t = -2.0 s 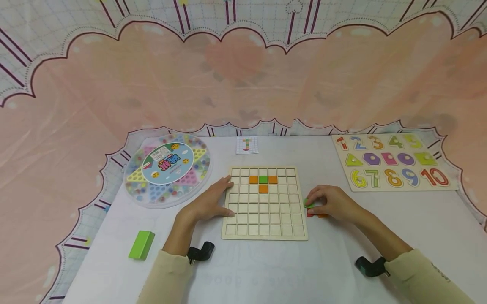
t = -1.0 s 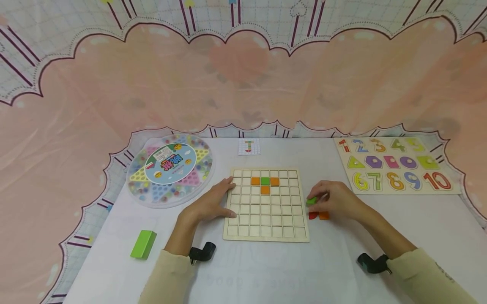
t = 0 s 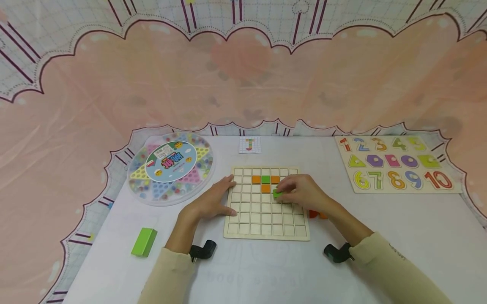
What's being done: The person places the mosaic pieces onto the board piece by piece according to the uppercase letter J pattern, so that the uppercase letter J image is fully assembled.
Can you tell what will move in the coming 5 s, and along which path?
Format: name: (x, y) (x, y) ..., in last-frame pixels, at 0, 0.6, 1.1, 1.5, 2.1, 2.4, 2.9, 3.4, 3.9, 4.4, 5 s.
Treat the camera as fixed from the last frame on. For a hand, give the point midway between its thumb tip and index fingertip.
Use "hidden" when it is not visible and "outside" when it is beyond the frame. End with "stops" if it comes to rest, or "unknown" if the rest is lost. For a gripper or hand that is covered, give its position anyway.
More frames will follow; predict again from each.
green square tile: (277, 195) (265, 198) stops
orange square tile: (323, 216) (323, 216) (323, 216) (323, 216) (323, 216) (323, 216) (323, 216) (323, 216) (323, 216) (324, 213) (317, 201)
right hand: (271, 197) (260, 200) (259, 201) (259, 201) (260, 202) (264, 196) (293, 197) (314, 210) (316, 216) (317, 216) (311, 205)

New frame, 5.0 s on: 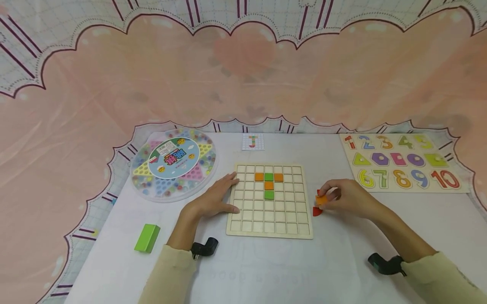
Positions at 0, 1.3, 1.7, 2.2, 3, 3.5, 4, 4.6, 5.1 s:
orange square tile: (321, 200) (270, 204) stops
right hand: (314, 203) (265, 207) (263, 207) (263, 208) (263, 207) (284, 193) (314, 192) (312, 194) (313, 197)

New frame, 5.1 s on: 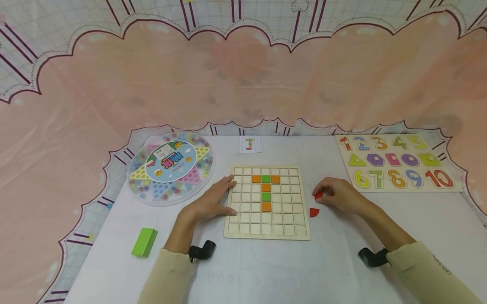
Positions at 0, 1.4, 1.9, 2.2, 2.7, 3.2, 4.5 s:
red quarter-circle tile: (319, 195) (282, 208) (266, 215) stops
right hand: (309, 198) (276, 210) (260, 218) (258, 220) (258, 221) (259, 221) (303, 204)

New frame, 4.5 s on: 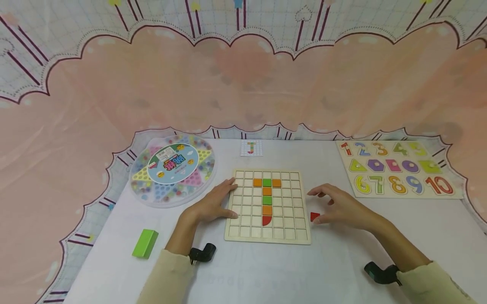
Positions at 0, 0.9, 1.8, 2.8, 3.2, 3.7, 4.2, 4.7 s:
red quarter-circle tile: (314, 216) (313, 221) (315, 217) (304, 207) (297, 207) (278, 209) (261, 213) (258, 219)
right hand: (304, 208) (308, 222) (307, 218) (297, 210) (288, 212) (271, 213) (254, 217) (250, 224)

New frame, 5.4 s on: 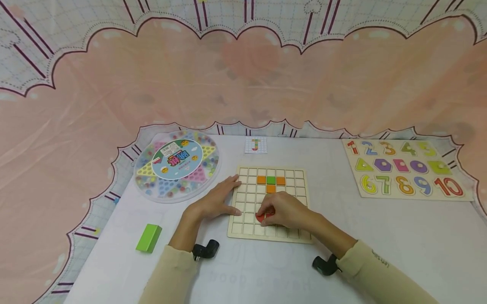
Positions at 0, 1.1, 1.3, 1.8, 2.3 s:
right hand: (253, 220) (254, 221) (254, 221) (267, 213) unknown

